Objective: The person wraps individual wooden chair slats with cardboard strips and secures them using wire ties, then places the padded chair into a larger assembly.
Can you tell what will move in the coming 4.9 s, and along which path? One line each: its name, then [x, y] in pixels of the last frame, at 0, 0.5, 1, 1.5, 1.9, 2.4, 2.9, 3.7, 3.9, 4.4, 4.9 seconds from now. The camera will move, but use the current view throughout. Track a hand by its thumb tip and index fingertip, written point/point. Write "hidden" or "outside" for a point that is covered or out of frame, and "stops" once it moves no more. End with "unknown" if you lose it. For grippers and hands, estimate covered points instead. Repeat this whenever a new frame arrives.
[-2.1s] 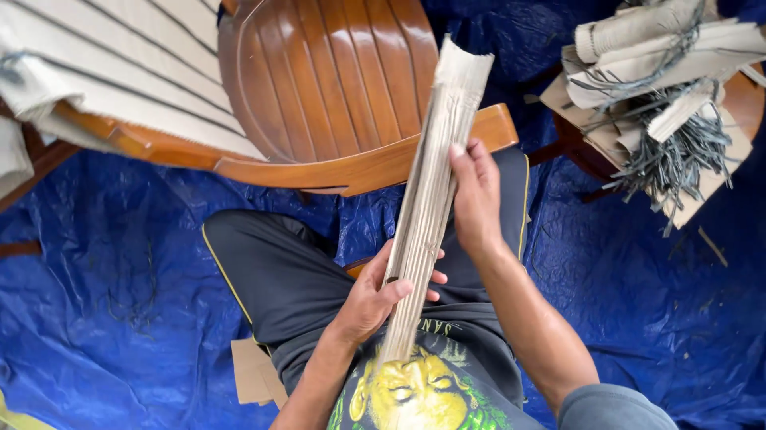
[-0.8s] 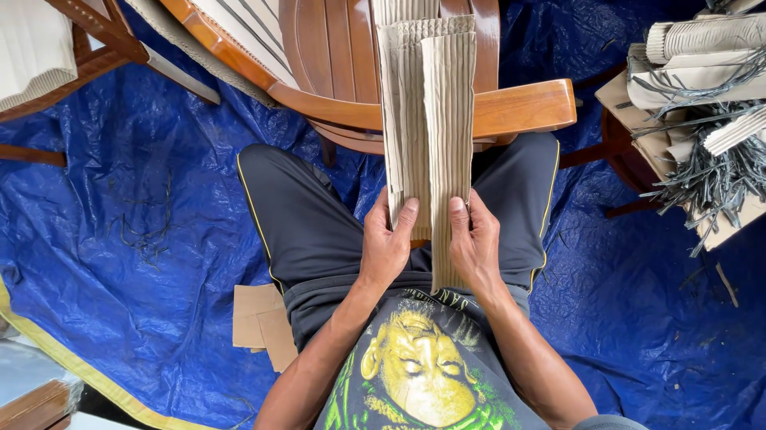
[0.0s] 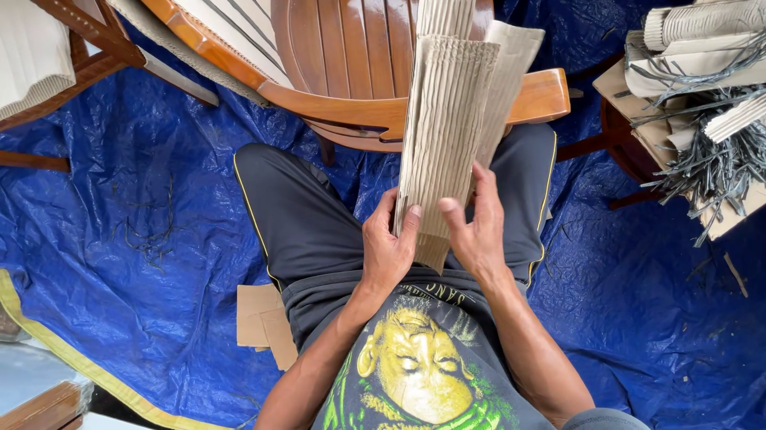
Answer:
wide corrugated cardboard strip: [443, 137] [404, 159] [575, 117] [560, 52] [495, 48] [487, 83] [509, 89] [526, 124] [520, 119] [506, 118] [533, 113]
narrow corrugated cardboard strip: [493, 125] [432, 129] [419, 134] [416, 84] [415, 54] [411, 66] stops
long corrugated cardboard strip: [445, 21] [352, 90] [393, 68] [402, 47] [407, 34] [392, 37] [413, 36] stops
left hand: [415, 204]/[412, 191] [404, 193]/[409, 177] [400, 89]/[399, 84] unknown
right hand: [451, 187]/[466, 158] [442, 194]/[436, 190] [537, 158]/[545, 138] [560, 91]/[572, 68] [528, 82]/[532, 56] [525, 89]/[523, 67] [534, 69]/[540, 44] [565, 119]/[577, 98] [565, 113]/[576, 92] [540, 95]/[550, 76] [545, 91]/[549, 91]

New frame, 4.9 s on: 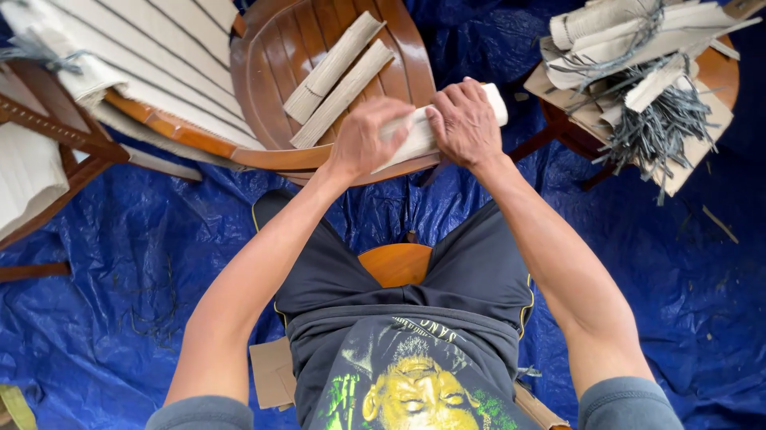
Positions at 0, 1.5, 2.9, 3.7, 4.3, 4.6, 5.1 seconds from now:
small bundle of grey ties: [625, 57] [625, 57] [625, 57] [625, 57] [625, 57] [650, 12] outside
left hand: [403, 119]/[407, 101] [443, 149]/[427, 104] [453, 149]/[424, 117] [460, 152]/[432, 120] stops
right hand: [431, 108]/[438, 105] [434, 101]/[437, 104] [435, 97]/[445, 105] [427, 80]/[445, 97] [588, 32]/[598, 26] [614, 28]/[628, 37] outside

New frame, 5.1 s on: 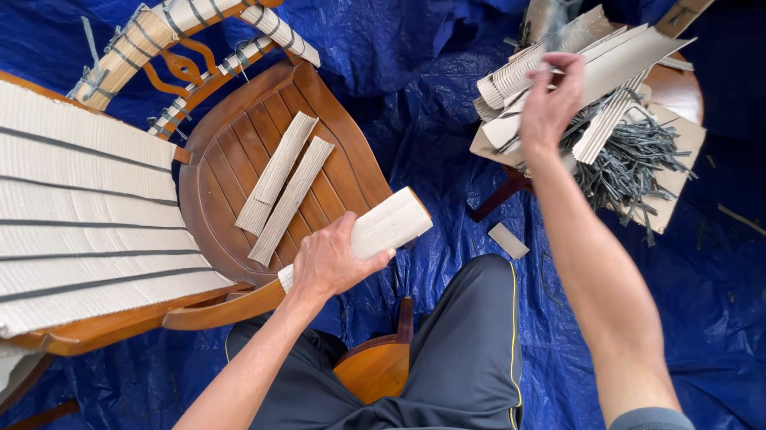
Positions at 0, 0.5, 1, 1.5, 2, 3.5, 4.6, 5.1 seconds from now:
wide corrugated cardboard strip: [361, 236] [359, 237] [356, 234] [336, 233] [348, 233] [357, 225] [365, 225] [363, 228]
small bundle of grey ties: [549, 54] [283, 159] [295, 158] [293, 190] [299, 194] [290, 183] [294, 182] [284, 191]
left hand: [391, 256]/[358, 231] [389, 254]/[349, 229] [385, 251]/[350, 230] [368, 242]/[339, 231] [324, 208]/[312, 201] [302, 185]/[300, 188] [321, 186]/[321, 179] [281, 192]/[291, 182]
right hand: [541, 64]/[545, 60] [333, 149]/[337, 128] [303, 161]/[316, 158] [306, 177]/[322, 177] [316, 183]/[328, 175] [326, 190]/[337, 187] stops

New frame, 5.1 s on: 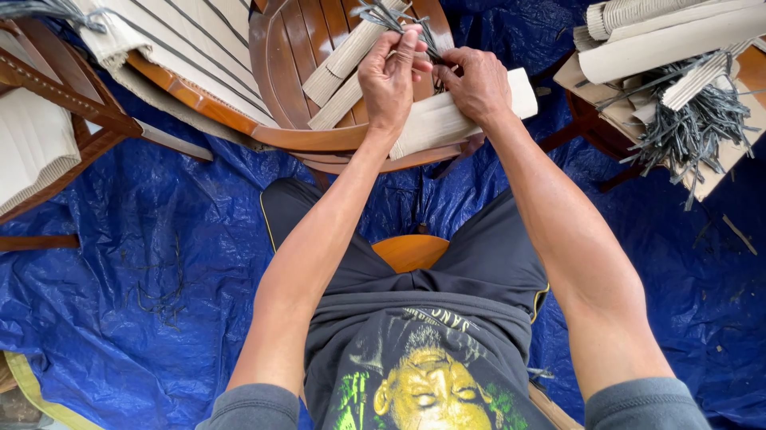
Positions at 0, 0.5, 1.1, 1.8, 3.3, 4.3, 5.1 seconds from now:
wide corrugated cardboard strip: [455, 113] [455, 116] [459, 120] [460, 121] [455, 123] [456, 125] [473, 125]
small bundle of grey ties: [413, 38] [428, 42] [421, 71] [420, 87] stops
single grey tie: hidden hidden hidden [422, 52] [417, 64] [459, 75] [510, 90]
right hand: [436, 67]/[440, 62] [435, 66]/[446, 43] [433, 65]/[440, 52] [431, 74]/[447, 69] [433, 69]/[436, 75] [465, 44]/[457, 58] [567, 64]/[553, 65]

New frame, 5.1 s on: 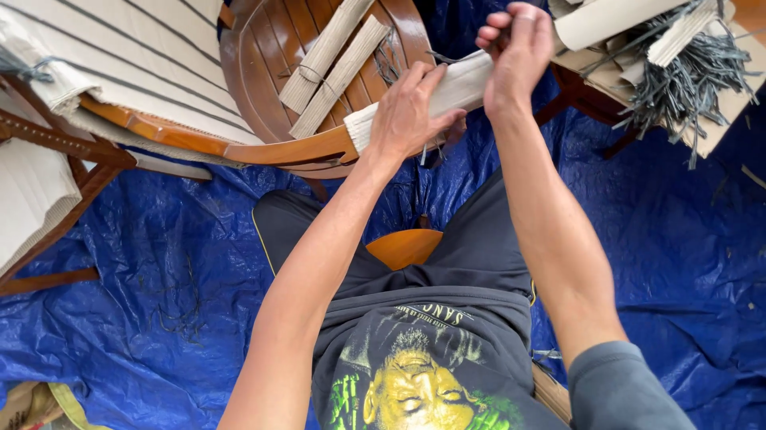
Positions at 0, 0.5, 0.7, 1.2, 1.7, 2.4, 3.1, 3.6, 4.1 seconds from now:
wide corrugated cardboard strip: [437, 96] [437, 102] [434, 99] [431, 101] [430, 100] [422, 101] [424, 101] [423, 101] [416, 100]
single grey tie: [473, 50] [504, 133] [467, 135] [454, 151] [454, 147] [458, 140] [462, 114] [476, 113] [462, 55]
left hand: [464, 116]/[443, 66] [466, 121]/[450, 68] [465, 119]/[448, 64] [441, 68]/[435, 74] [444, 88]/[437, 76] [440, 62]/[429, 80] [442, 56]/[438, 52] [444, 55]/[439, 52] [449, 47]/[445, 43]
right hand: [529, 12]/[514, 15] [501, 140]/[495, 139] [480, 119]/[472, 119] [460, 107]/[456, 114] [456, 111]/[457, 115] [456, 109]/[455, 115] [471, 124]/[468, 121] [483, 109]/[468, 92] [463, 60]/[464, 68]

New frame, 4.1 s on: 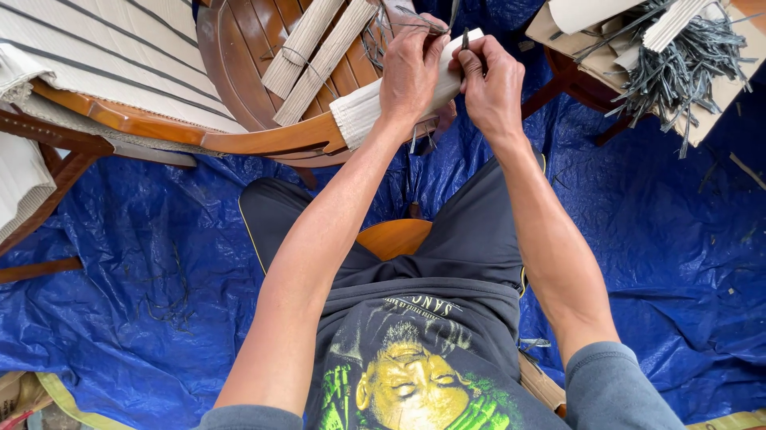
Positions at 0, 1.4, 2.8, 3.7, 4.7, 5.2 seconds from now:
single grey tie: [458, 42] [463, 61] [471, 75] [478, 94] [474, 74] [468, 61]
left hand: [445, 34]/[440, 29] [452, 71]/[457, 56] [474, 53]/[462, 60] [469, 80]/[468, 73] [463, 65]/[452, 69] [469, 81]/[466, 74]
right hand: [459, 48]/[460, 56] [461, 62]/[455, 63] [473, 75]/[481, 70] [487, 95]/[488, 106] [477, 76]/[474, 79] [466, 70]/[463, 70]

